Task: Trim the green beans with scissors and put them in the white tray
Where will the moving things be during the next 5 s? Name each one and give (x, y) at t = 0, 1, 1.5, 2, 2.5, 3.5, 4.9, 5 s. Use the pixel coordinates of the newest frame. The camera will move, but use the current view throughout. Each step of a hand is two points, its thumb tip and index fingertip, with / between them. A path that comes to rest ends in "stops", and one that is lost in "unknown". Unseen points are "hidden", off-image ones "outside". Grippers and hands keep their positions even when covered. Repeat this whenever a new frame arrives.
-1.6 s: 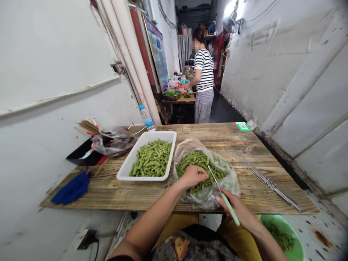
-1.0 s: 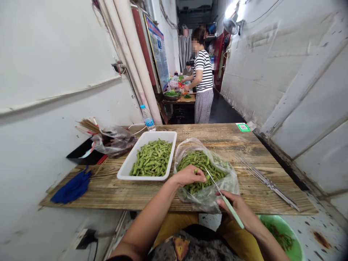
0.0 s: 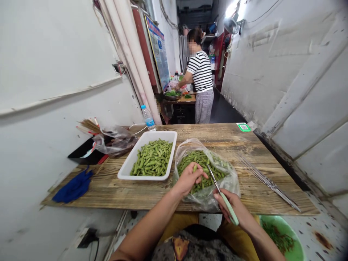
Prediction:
scissors with mint green handles: (221, 194) (230, 195) (223, 195) (220, 192) (220, 192) (222, 193) (220, 190) (220, 190)
left hand: (203, 168)/(200, 168) (212, 178)/(210, 181) (208, 175)/(207, 175) (209, 177)/(207, 177) (207, 173)/(202, 171) (186, 155)/(188, 156) (209, 176)/(206, 174) (210, 176)/(206, 175)
right hand: (214, 195)/(213, 196) (223, 199)/(220, 193) (217, 198)/(215, 194) (214, 194)/(214, 200) (215, 195)/(213, 194) (216, 195)/(213, 190) (213, 190)/(210, 190) (213, 190)/(210, 190)

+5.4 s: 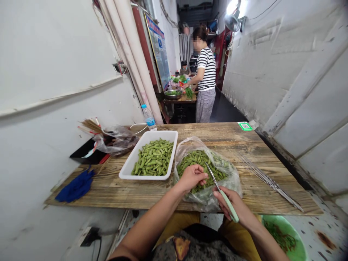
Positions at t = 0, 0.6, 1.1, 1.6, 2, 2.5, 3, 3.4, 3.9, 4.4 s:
green bean pod: (203, 172) (200, 171) (165, 153) hidden hidden hidden hidden hidden hidden hidden
green bean pod: hidden hidden hidden hidden hidden hidden hidden hidden (191, 169) (201, 173)
left hand: (211, 175)/(204, 174) (209, 170)/(201, 172) (171, 153)/(169, 152) (194, 161)/(195, 161) (208, 171)/(208, 170) (211, 173)/(206, 170) (213, 171)/(207, 172) (168, 153)/(166, 147) (196, 171)/(196, 171) (207, 176)/(205, 174)

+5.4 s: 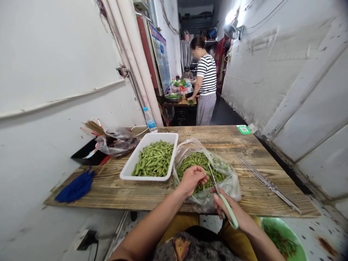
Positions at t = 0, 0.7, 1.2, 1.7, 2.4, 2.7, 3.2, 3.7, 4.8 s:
left hand: (208, 174)/(204, 173) (166, 155)/(164, 149) (196, 176)/(197, 176) (204, 179)/(205, 178) (205, 173)/(202, 173) (209, 178)/(205, 178) (179, 163)/(180, 162) (194, 180)/(195, 180) (205, 173)/(203, 170)
right hand: (214, 195)/(209, 194) (215, 195)/(212, 193) (211, 197)/(209, 197) (211, 198)/(210, 199) (213, 197)/(209, 197) (211, 195)/(211, 202) (216, 193)/(212, 189) (215, 201)/(214, 188) (212, 195)/(208, 189)

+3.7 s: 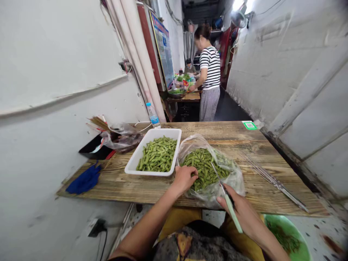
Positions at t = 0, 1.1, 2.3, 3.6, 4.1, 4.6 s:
scissors with mint green handles: (226, 195) (220, 189) (222, 190) (222, 192) (222, 194) (224, 191)
left hand: (197, 176)/(198, 176) (209, 170)/(207, 167) (210, 169)/(204, 171) (207, 175)/(207, 173) (211, 177)/(208, 175) (210, 173)/(208, 172)
right hand: (219, 198)/(218, 185) (216, 192)/(212, 185) (216, 190)/(212, 191) (216, 195)/(213, 190) (215, 196)/(212, 187) (217, 193)/(213, 188)

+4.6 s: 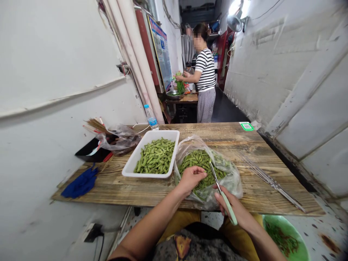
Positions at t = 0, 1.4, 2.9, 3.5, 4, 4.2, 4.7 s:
green bean pod: hidden hidden (209, 170) (205, 173) (175, 150) hidden hidden
left hand: (207, 174)/(205, 173) (203, 159)/(200, 160) (211, 173)/(211, 175) (211, 169)/(205, 170) (180, 150)/(179, 149) (164, 141)/(163, 138) (199, 154)/(196, 155)

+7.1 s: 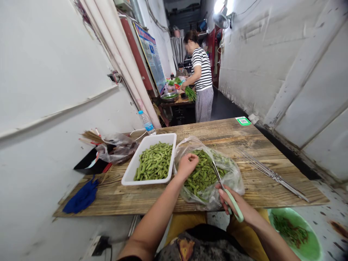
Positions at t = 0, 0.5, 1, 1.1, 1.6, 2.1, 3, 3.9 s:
green bean pod: hidden hidden hidden hidden hidden hidden (204, 168) (190, 165)
right hand: (219, 190)/(215, 190) (218, 190)/(215, 189) (215, 190)/(216, 194) (217, 190)/(216, 191) (219, 191)/(217, 190) (221, 190)/(219, 190) (213, 191)/(214, 194) (212, 190)/(212, 194)

